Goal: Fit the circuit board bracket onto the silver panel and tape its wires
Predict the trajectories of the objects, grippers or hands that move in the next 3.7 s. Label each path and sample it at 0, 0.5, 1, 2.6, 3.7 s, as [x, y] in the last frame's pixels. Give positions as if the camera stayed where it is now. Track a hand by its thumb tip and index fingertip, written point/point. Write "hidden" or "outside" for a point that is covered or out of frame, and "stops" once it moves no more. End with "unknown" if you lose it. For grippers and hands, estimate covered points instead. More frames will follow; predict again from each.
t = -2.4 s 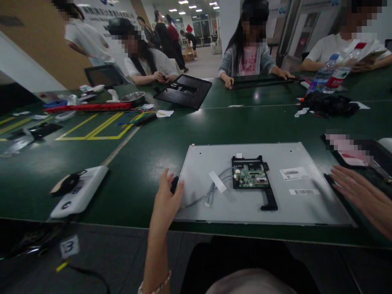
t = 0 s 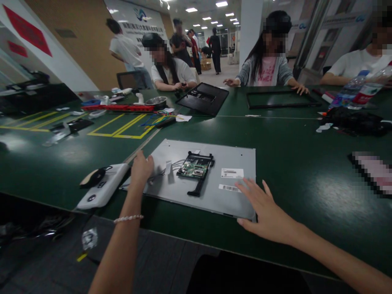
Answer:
black circuit board bracket with wires: [195, 167] [195, 167] [190, 152] [182, 150] [182, 150]
left hand: [152, 156]/[143, 152] [180, 156]/[173, 147] [199, 161]/[193, 152] [186, 129]/[190, 133] [161, 154]/[158, 154]
right hand: [241, 220]/[235, 185] [228, 219]/[222, 189] [225, 217]/[222, 190] stops

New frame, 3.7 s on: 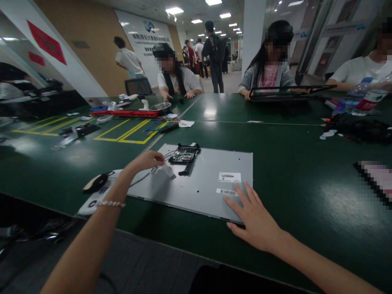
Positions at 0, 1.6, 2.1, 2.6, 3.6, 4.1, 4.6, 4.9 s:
silver panel: [195, 181] [195, 181] [197, 180] [200, 182] [211, 185] [215, 186] [218, 188] [220, 188]
long white tape strip: [168, 171] [185, 141] stops
right hand: [228, 226]/[224, 199] [240, 182]/[243, 168] [241, 178]/[238, 172] [257, 172]/[256, 164] [285, 168]/[276, 164] [300, 166]/[286, 162] [307, 172]/[294, 167] [302, 174]/[293, 168]

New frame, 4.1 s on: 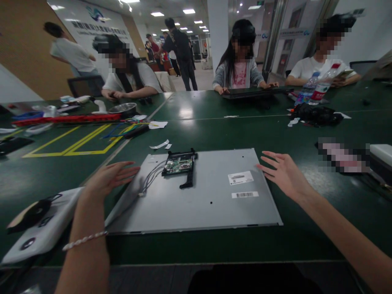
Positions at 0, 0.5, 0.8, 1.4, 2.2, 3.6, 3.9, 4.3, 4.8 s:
silver panel: [198, 188] [202, 189] [204, 189] [212, 187] [228, 190] [261, 188] stops
black circuit board bracket with wires: [179, 165] [179, 165] [179, 165] [179, 165] [179, 165] [179, 165] [231, 161] [238, 163] [255, 174]
left hand: [130, 165]/[134, 163] [134, 162]/[138, 162] [139, 162]/[142, 162] [146, 161]/[149, 162] [162, 165]/[165, 167] [207, 157]/[208, 148] [208, 161]/[207, 153] [209, 164]/[208, 154] [214, 169]/[208, 156]
right hand: [275, 154]/[264, 152] [282, 158]/[271, 156] [279, 161]/[270, 157] [292, 161]/[281, 155] [319, 164]/[303, 158] [260, 168]/[254, 138] [237, 171]/[230, 143] [245, 173]/[238, 143] [265, 184]/[260, 151]

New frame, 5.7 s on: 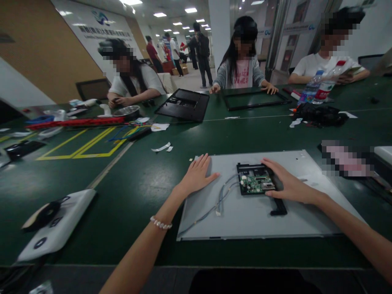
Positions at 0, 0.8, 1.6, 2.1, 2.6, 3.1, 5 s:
small white tape piece: [170, 149] [169, 148] [171, 147] [241, 149] [260, 158] [261, 158] [257, 161]
left hand: [216, 174]/[211, 158] [165, 151]/[167, 152] [169, 148]/[170, 151] [238, 151]/[239, 152] [255, 159]/[255, 162] [256, 161]/[256, 164] [157, 149]/[151, 149]
right hand: [267, 192]/[262, 162] [272, 176]/[267, 157] [272, 177]/[265, 158] [268, 194]/[263, 161] [267, 191]/[265, 156] [267, 190]/[265, 156] [276, 173]/[272, 155]

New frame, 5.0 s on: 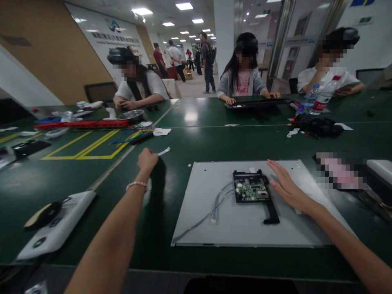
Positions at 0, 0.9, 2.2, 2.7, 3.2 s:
long white tape strip: [163, 152] [224, 204] [222, 196] [225, 200] [233, 194]
left hand: [158, 153]/[153, 153] [214, 188]/[216, 188] [221, 201]/[224, 202] [225, 199]/[225, 198] [190, 192]/[184, 181]
right hand: [271, 183]/[268, 164] [246, 230]/[234, 204] [233, 260]/[222, 223] [261, 232]/[249, 210] [321, 199]/[320, 185]

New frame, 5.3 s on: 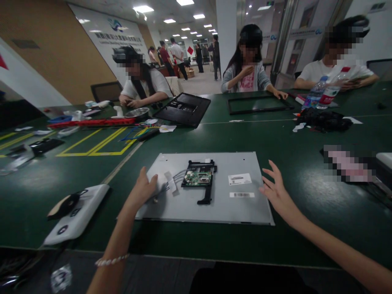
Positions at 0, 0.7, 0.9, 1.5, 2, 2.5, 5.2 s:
silver panel: [205, 186] [180, 182] [180, 182] [180, 182] [180, 182] [180, 182] [186, 184]
black circuit board bracket with wires: [199, 176] [199, 176] [199, 176] [178, 170] [174, 166] [169, 162] [172, 165]
left hand: [156, 175]/[144, 168] [147, 167]/[137, 170] unknown
right hand: [260, 187]/[271, 163] [226, 195]/[225, 167] [225, 196]/[224, 169] [218, 217]/[212, 193] unknown

